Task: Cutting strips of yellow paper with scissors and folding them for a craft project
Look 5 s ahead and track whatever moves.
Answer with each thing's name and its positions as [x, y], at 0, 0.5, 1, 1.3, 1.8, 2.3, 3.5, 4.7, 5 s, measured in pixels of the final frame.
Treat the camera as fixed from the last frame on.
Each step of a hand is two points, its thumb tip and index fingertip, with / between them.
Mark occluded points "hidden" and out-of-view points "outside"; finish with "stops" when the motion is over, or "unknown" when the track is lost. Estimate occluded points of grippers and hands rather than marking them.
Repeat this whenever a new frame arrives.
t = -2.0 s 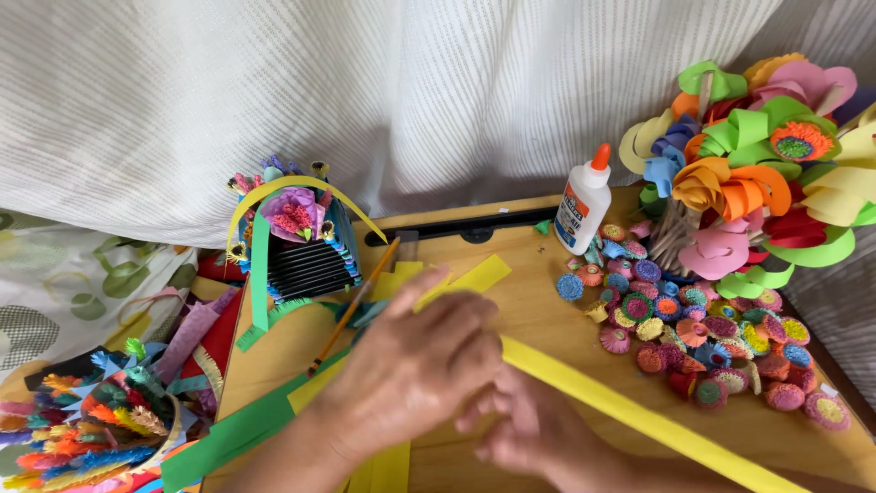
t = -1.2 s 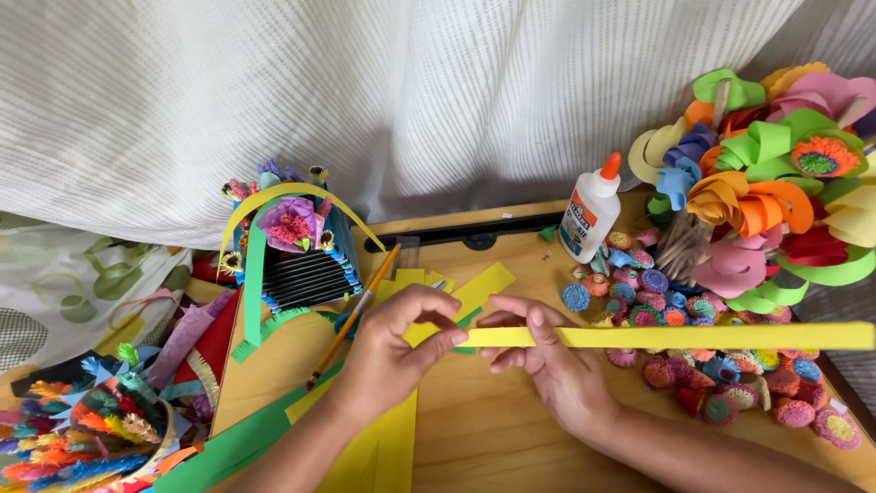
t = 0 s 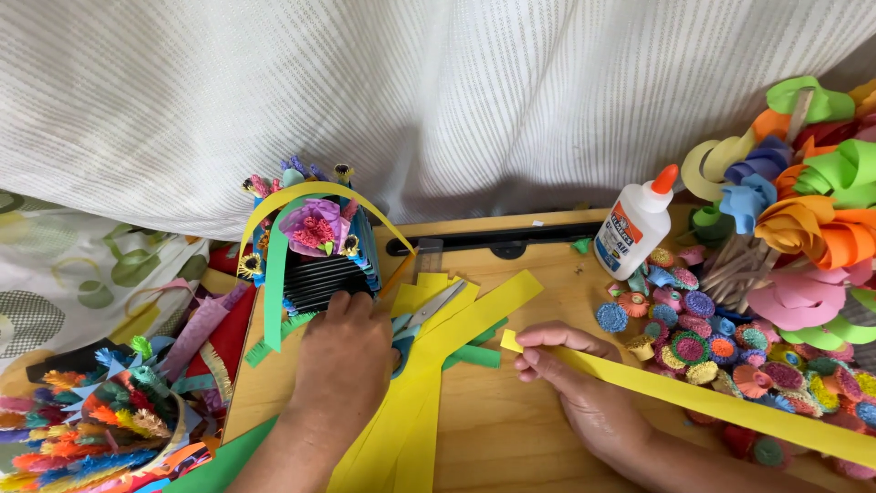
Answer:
long folded yellow paper strip: [701, 398] [703, 411] [718, 407] [736, 399] [760, 371] [745, 365] [739, 365] [746, 369] [747, 367]
blue-handled scissors: [411, 323] [443, 334] [537, 317] [577, 327] [617, 348] [569, 350] [552, 356] [560, 355] [559, 360]
yellow pencil: [394, 277] [397, 293] [370, 324] stops
left hand: [395, 359]/[376, 338] [405, 362]/[423, 310] [492, 363]/[493, 345] [530, 391]/[518, 343] [554, 413]/[550, 356] [545, 414]/[525, 379] [544, 417]/[528, 400] [545, 418]/[525, 403] [551, 428]/[526, 405]
right hand: [527, 351]/[517, 342] [532, 347]/[521, 331] [549, 338]/[540, 317] [562, 327]/[556, 308] [574, 314]/[578, 298] [562, 327]/[567, 307] [558, 330]/[564, 314] stops

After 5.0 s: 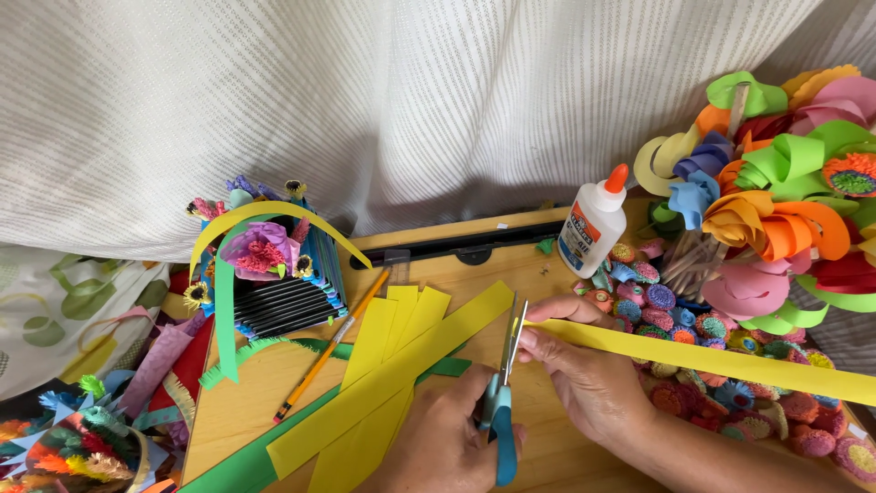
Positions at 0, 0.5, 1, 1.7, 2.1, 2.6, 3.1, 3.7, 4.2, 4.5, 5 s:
left hand: [523, 434]/[498, 413] [523, 433]/[490, 419] [522, 431]/[494, 414] [516, 423]/[492, 415] [523, 427]/[494, 419] [522, 428]/[496, 416] [519, 428]/[495, 414] [513, 419]/[491, 416] [509, 418]/[492, 413] [516, 426]/[493, 417] [511, 426]/[501, 400]

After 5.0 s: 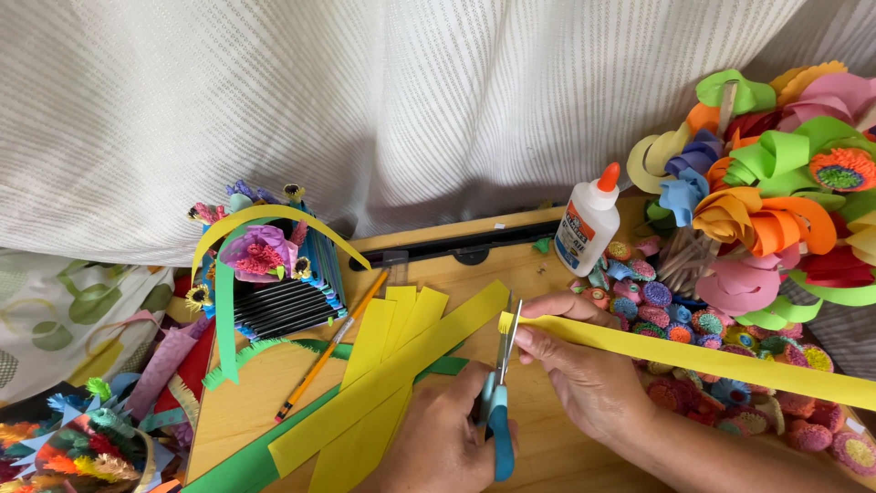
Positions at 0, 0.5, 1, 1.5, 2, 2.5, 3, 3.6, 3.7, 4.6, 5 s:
left hand: [509, 423]/[499, 398] [511, 423]/[494, 407] [514, 427]/[490, 416] [510, 421]/[493, 409] [507, 415]/[494, 406] [509, 419]/[497, 404] [506, 414]/[492, 402] [515, 428]/[504, 401] stops

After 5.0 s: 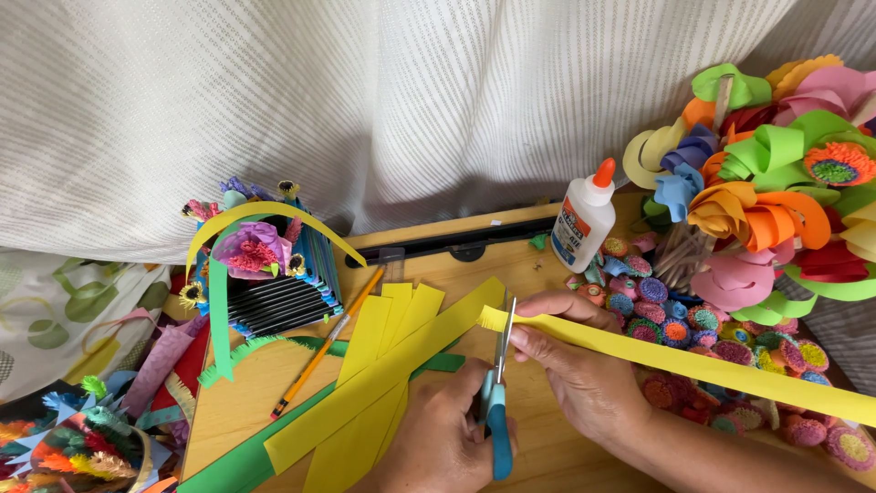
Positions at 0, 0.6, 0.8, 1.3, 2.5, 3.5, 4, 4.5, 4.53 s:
left hand: [514, 421]/[501, 394] [498, 409]/[487, 404] [508, 424]/[496, 397] [516, 430]/[500, 400] [510, 424]/[497, 397] [507, 425]/[495, 403] stops

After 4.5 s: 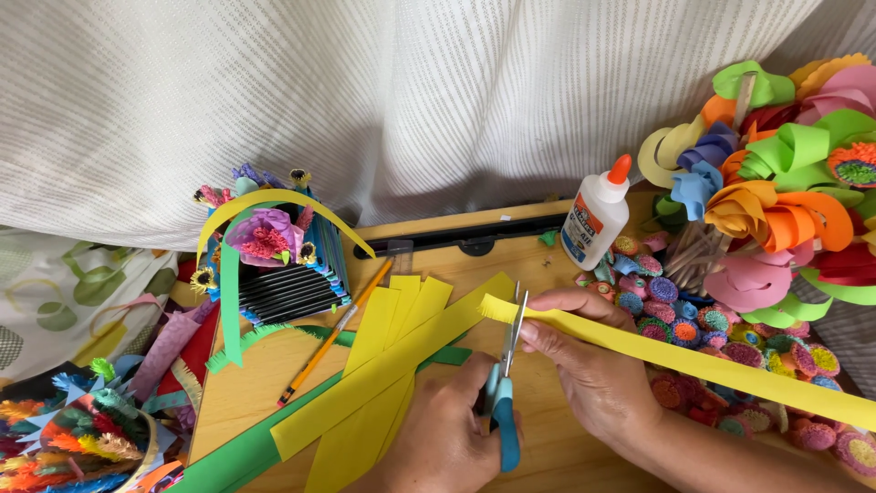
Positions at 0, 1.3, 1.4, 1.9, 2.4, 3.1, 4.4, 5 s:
long folded yellow paper strip: [687, 362] [686, 362] [685, 366] [685, 367] [686, 364] [684, 355] [637, 360] [652, 350]
blue-handled scissors: [502, 375] [503, 377] [502, 375] [502, 376] [502, 374] [455, 351] [415, 319] [412, 319]
left hand: [514, 415]/[499, 401] [516, 416]/[505, 394] [509, 408]/[502, 396] [510, 409]/[502, 392] [505, 410]/[501, 390] [493, 405]/[470, 374] [460, 358]/[446, 329] [463, 354]/[445, 325]
right hand: [526, 331]/[532, 307] [525, 332]/[531, 309] [528, 332]/[533, 308] [529, 331]/[536, 306] [528, 330]/[535, 307] [532, 321]/[536, 291] [512, 359]/[506, 342] [511, 343]/[507, 330]

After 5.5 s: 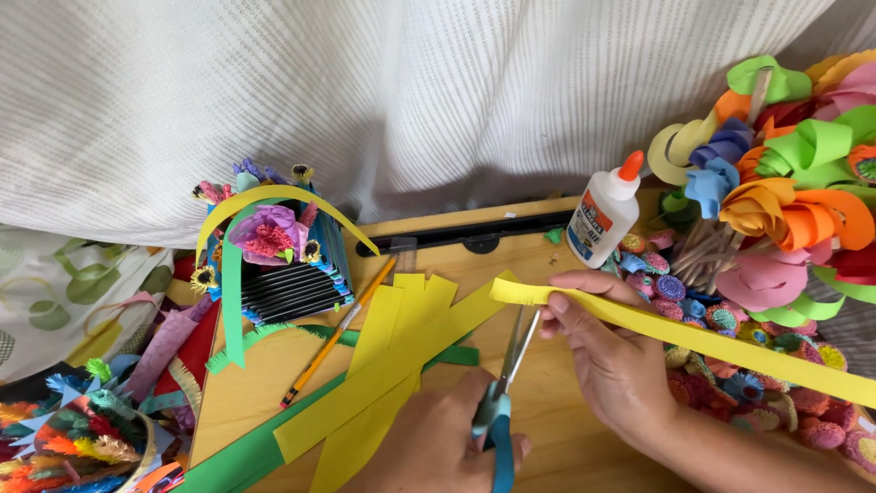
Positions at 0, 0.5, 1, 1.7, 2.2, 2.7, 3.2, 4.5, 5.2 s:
long folded yellow paper strip: [691, 337] [680, 354] [681, 357] [681, 358] stops
left hand: [527, 445]/[495, 418] [532, 436]/[501, 410] [534, 432]/[509, 392] [534, 429]/[513, 394] [530, 426]/[504, 404] [530, 431]/[510, 401] [527, 427]/[507, 401] [522, 429]/[511, 395] [512, 418]/[495, 395]
right hand: [561, 300]/[555, 284] [536, 329]/[537, 312] stops

